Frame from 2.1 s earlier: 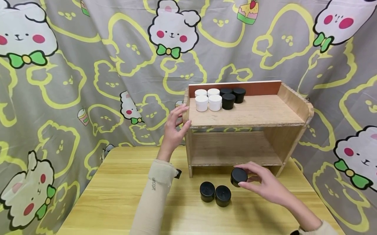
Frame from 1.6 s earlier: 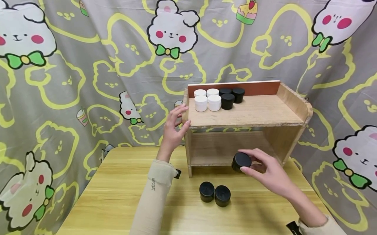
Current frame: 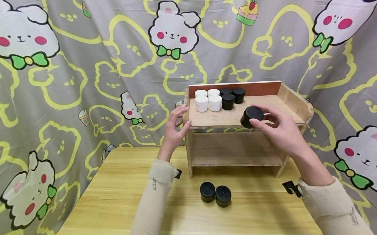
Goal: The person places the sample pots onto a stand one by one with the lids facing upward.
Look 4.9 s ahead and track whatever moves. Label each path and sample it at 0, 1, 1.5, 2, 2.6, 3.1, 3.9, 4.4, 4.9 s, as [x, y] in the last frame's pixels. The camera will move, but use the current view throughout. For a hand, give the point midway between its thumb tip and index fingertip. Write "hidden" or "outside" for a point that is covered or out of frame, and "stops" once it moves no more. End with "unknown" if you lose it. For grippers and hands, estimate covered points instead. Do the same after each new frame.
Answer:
small black sample pot: [252, 117] [250, 96] [247, 94] [246, 97] [244, 100] stops
right hand: [253, 113] [252, 91] [247, 89] [247, 92] [245, 94] stops

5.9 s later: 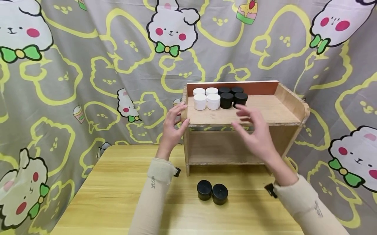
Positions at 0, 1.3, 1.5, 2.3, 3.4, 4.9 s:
large black sample pot: [220, 194] [220, 194] [220, 194] [221, 190] [227, 177] [247, 135]
right hand: [235, 115] [217, 189] [217, 194] [218, 189] [225, 175] [248, 131]

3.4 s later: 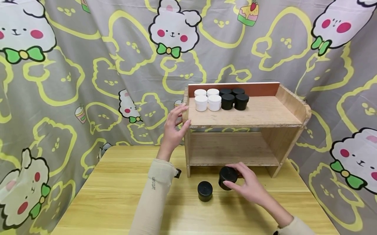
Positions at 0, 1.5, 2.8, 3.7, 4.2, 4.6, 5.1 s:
large black sample pot: [228, 178] [249, 136] [263, 94] [256, 91] [254, 94] stops
right hand: [226, 176] [249, 132] [265, 86] [260, 82] [256, 87] stops

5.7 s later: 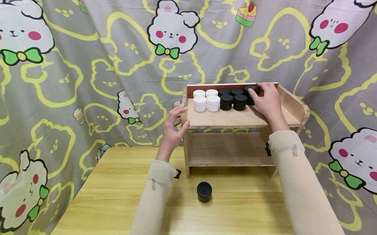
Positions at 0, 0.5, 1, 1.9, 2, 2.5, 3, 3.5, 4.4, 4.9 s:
large black sample pot: [204, 192] [204, 192] [204, 192] [204, 192] [204, 192] [204, 192] [204, 192] [204, 192] [204, 187] [207, 181]
right hand: [255, 86] [262, 82] [251, 98] [212, 171] [211, 175] [204, 187] [199, 192] [200, 193] [199, 187] [202, 179]

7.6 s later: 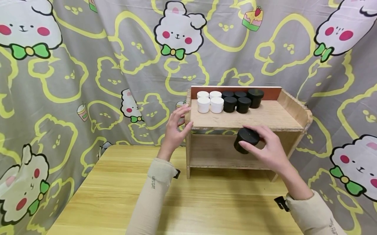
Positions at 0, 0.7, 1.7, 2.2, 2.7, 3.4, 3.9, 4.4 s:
large black sample pot: [246, 140] [267, 113] [262, 101] [262, 103] [259, 106] stops
right hand: [243, 135] [265, 105] [262, 93] [264, 96] [261, 99] [259, 100] stops

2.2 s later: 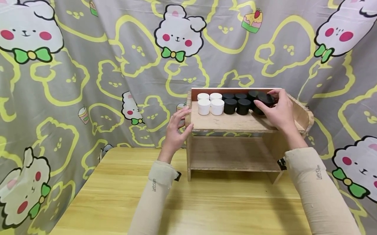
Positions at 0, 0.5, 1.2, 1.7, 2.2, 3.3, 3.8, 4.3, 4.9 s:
left hand: [191, 119] [192, 118] [192, 118] [192, 118] [192, 118] [193, 118] [193, 117] [193, 117] [185, 124]
right hand: [264, 97] [261, 101] [259, 101] [259, 102] [258, 102] [259, 102] [259, 102] [258, 102] [263, 110]

